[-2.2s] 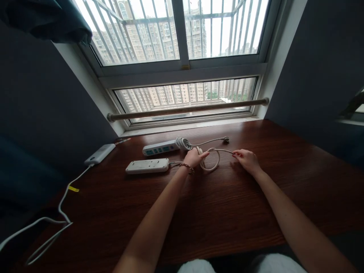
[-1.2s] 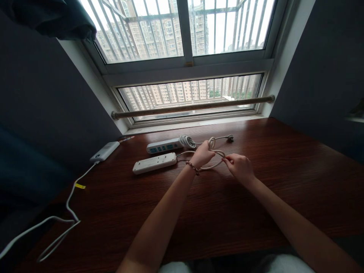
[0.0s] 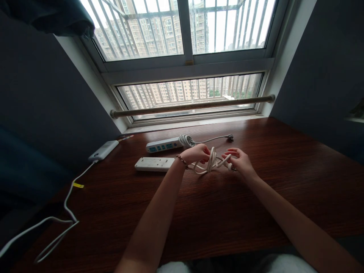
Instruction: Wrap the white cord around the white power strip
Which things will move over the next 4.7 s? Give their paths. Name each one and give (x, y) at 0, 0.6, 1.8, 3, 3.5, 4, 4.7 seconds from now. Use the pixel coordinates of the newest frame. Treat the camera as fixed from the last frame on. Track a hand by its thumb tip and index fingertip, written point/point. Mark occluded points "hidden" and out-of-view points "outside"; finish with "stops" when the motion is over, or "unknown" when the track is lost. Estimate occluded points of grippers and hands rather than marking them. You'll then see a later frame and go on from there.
white power strip with cord: (155, 164) (154, 164) (156, 164) (144, 165) stops
left hand: (215, 161)/(213, 162) (213, 157)/(214, 157) (219, 163)/(222, 162) (210, 150)/(198, 153) (214, 145)/(207, 146) (210, 160)/(205, 164) (203, 152)/(196, 154)
right hand: (223, 156)/(227, 151) (227, 152)/(233, 155) (219, 160)/(218, 155) (234, 159)/(231, 162) (249, 146)/(243, 140) (249, 139)/(242, 131) (227, 146)/(228, 148)

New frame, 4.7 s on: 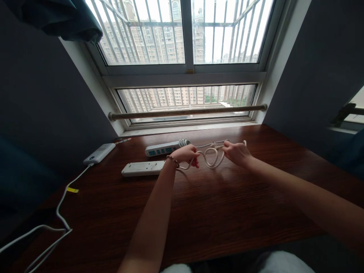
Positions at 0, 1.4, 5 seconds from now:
white power strip with cord: (144, 168) (132, 170) (110, 217)
left hand: (204, 156)/(197, 158) (162, 169)/(166, 160) (116, 197)/(144, 188)
right hand: (226, 151)/(226, 153) (291, 138)/(291, 138) unknown

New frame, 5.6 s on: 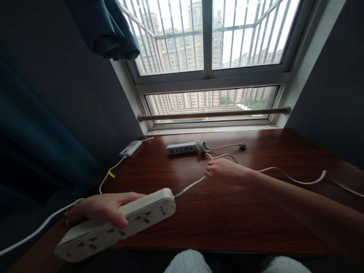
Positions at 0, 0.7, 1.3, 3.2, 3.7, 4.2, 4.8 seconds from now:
white power strip with cord: (121, 225) (140, 206) (191, 166) (205, 155) (221, 172) (211, 145) (211, 147)
left hand: (124, 226)/(158, 203) (143, 198)/(164, 192) (187, 166)/(210, 155) (207, 162)/(213, 153) (213, 180)/(215, 173) (218, 146)/(220, 145) (218, 148)/(213, 142)
right hand: (211, 173)/(213, 176) (229, 153)/(233, 158) (236, 126)/(240, 130) (224, 153)/(224, 151) (220, 160)/(214, 158) (221, 150)/(223, 153) unknown

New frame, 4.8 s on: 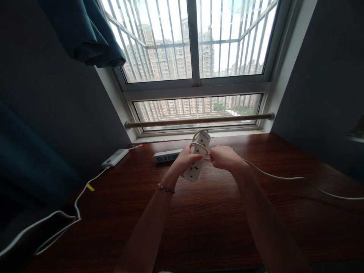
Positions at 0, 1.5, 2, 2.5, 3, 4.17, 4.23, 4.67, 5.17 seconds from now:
white power strip with cord: (196, 155) (209, 149) (199, 152) (196, 151) (196, 147) (215, 147) (209, 143) (200, 150) (195, 145)
left hand: (202, 156)/(198, 149) (207, 155)/(199, 145) (202, 146)/(199, 149) unknown

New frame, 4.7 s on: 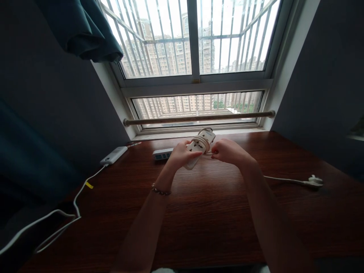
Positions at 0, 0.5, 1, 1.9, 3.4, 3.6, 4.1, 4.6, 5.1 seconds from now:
white power strip with cord: (200, 148) (195, 142) (203, 163) (194, 128) (199, 134) (192, 132) (192, 136) (199, 139) (207, 144)
left hand: (203, 153)/(196, 145) (198, 153)/(192, 144) (200, 172)/(202, 162) (188, 140)/(187, 128) (191, 140)/(192, 136) (186, 134)/(188, 136) unknown
right hand: (215, 156)/(216, 158) (210, 164)/(205, 159) (209, 166)/(209, 165) (211, 151)/(213, 164) (204, 150)/(203, 150) (204, 154)/(204, 149) (221, 158)/(208, 142) (212, 135)/(210, 136) (222, 121)/(224, 128)

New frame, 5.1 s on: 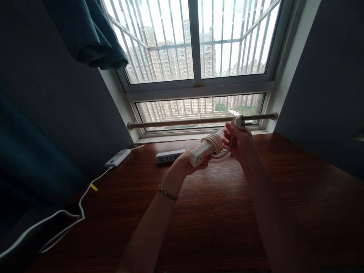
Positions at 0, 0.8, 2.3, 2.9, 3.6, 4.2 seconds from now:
white power strip with cord: (209, 147) (206, 150) (187, 132) (188, 127) (191, 127) (191, 131)
left hand: (203, 146)/(211, 147) (204, 143)/(205, 150) (192, 142)/(181, 133) (187, 139)/(176, 126) (190, 141)/(180, 128) (194, 141)/(182, 130)
right hand: (224, 124)/(226, 132) (211, 135)/(215, 137) (195, 140)/(202, 143) (189, 143)/(192, 143) (192, 142)/(199, 146) (193, 140)/(202, 142)

